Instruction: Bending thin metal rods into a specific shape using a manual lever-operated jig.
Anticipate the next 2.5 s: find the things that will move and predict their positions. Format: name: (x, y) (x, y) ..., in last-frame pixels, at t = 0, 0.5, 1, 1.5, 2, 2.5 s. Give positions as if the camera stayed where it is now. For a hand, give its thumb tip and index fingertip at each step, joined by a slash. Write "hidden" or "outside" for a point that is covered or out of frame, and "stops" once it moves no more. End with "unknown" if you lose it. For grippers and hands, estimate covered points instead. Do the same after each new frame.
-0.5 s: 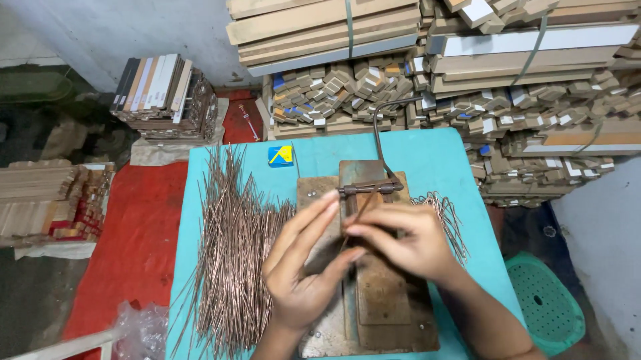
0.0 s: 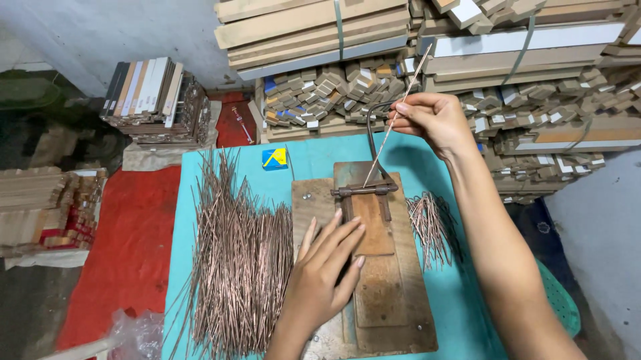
thin copper rod: (397, 114) (376, 127) (358, 169) (363, 179) (360, 173) (358, 172)
bent metal jig lever: (371, 140) (371, 140) (371, 140) (371, 140) (371, 140) (369, 105)
left hand: (362, 260)/(363, 227) (363, 258)/(365, 226) (368, 264)/(372, 226) (371, 274)/(375, 235) (385, 287)/(375, 233) (362, 264)/(374, 230)
right hand: (398, 108)/(395, 106) (374, 121)/(372, 119) (355, 164)/(355, 164) (359, 175)/(359, 178) (377, 118)/(380, 120) (372, 98)/(368, 96)

